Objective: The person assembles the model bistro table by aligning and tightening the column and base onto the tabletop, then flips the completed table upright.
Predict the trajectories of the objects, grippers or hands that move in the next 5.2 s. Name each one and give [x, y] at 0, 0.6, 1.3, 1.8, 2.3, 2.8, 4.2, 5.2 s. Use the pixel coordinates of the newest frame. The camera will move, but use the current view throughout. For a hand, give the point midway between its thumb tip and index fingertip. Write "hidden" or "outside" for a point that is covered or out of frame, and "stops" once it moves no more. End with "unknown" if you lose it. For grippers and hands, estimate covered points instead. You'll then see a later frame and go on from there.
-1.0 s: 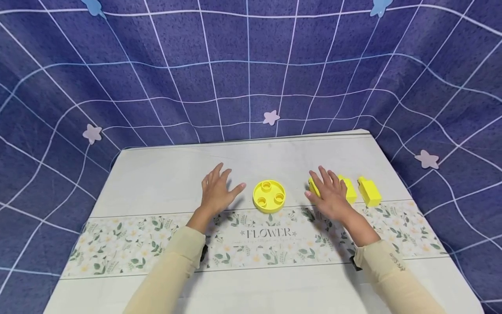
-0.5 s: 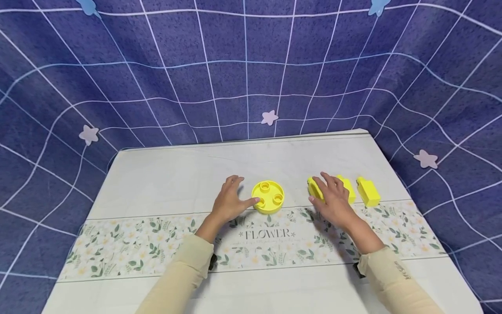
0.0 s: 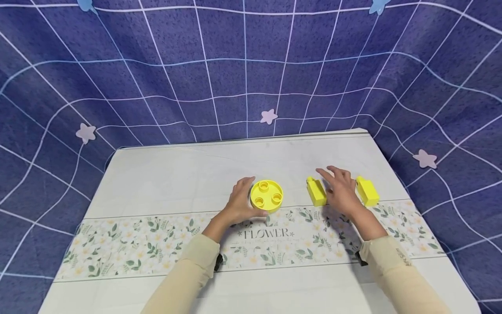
yellow square table leg: [316, 192] [316, 192] [313, 195] [304, 193] [291, 186] [281, 189] stops
right hand: [318, 179] [317, 185] [308, 198] [297, 194] [286, 186] [276, 188] [273, 189] [272, 182]

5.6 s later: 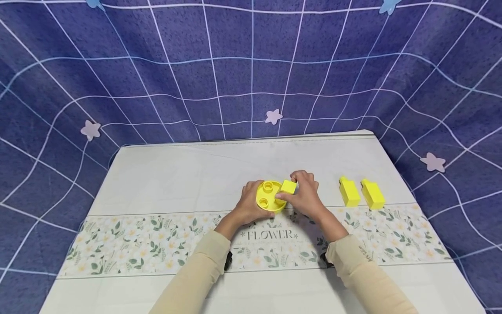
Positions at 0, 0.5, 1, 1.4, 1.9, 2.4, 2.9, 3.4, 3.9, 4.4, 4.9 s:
right hand: [279, 189] [281, 192] [269, 192] [270, 191] [270, 184] [277, 182] [281, 191] [282, 191] [283, 188] [302, 184] [326, 178]

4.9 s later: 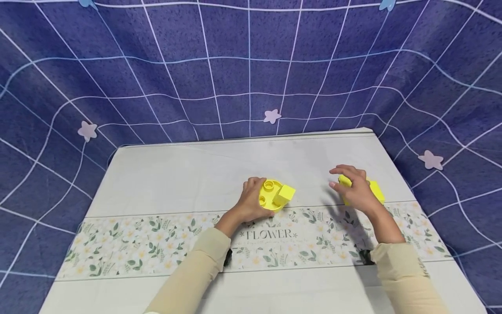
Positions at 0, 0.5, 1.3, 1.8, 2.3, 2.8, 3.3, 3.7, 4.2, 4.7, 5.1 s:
yellow square table leg: [284, 195] [280, 199] [275, 201] [275, 203] [274, 203] stops
yellow square table leg: [346, 186] [346, 186] [346, 193] [342, 195] [340, 193] [338, 184] [324, 183] [311, 180] [299, 185] [293, 187] [290, 190]
right hand: [325, 178] [345, 179] [345, 188] [336, 197] [335, 193] [331, 185] [318, 181] [306, 177] [294, 183] [289, 185] [285, 188]

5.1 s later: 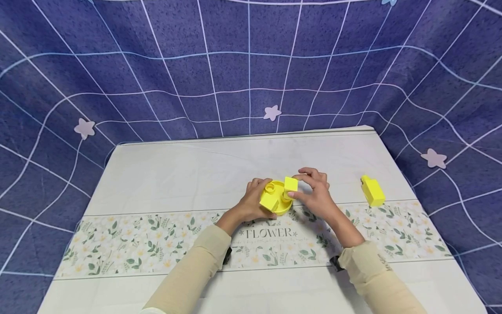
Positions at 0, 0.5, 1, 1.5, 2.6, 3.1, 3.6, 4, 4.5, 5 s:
right hand: [285, 187] [280, 189] [278, 183] [283, 180] [283, 195] [281, 192] [273, 185] [276, 185] [289, 185] [285, 183]

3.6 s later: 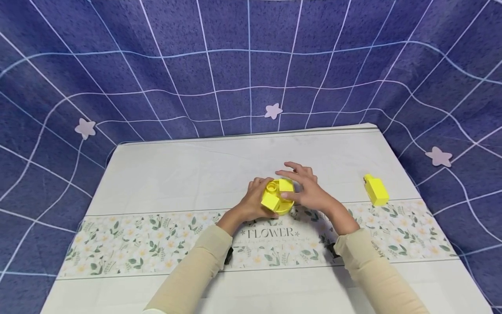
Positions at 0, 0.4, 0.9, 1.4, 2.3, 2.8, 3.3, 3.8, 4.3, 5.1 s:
yellow square table leg: [271, 201] [271, 201] [272, 201] [272, 201] [271, 201] [270, 202] [269, 202] [264, 198] [262, 196] [263, 192]
yellow square table leg: [285, 190] [287, 187] [291, 187] [291, 187] [294, 189] [294, 193] [294, 193] [292, 198] [289, 202] [287, 203]
right hand: [274, 184] [278, 184] [290, 184] [287, 182] [292, 186] [311, 181] [336, 178] [350, 178] [368, 181] [375, 199]

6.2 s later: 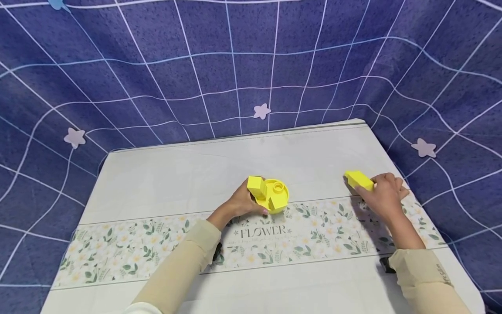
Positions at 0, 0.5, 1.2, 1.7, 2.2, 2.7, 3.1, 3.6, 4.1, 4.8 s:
yellow square table leg: [360, 181] [346, 175] [297, 175] [285, 179] [283, 179] [282, 179] [283, 178] [280, 181] [280, 182] [275, 184]
right hand: [359, 185] [341, 172] [291, 173] [281, 177] [279, 177] [278, 178] [279, 176] [277, 181] [282, 178] [277, 180]

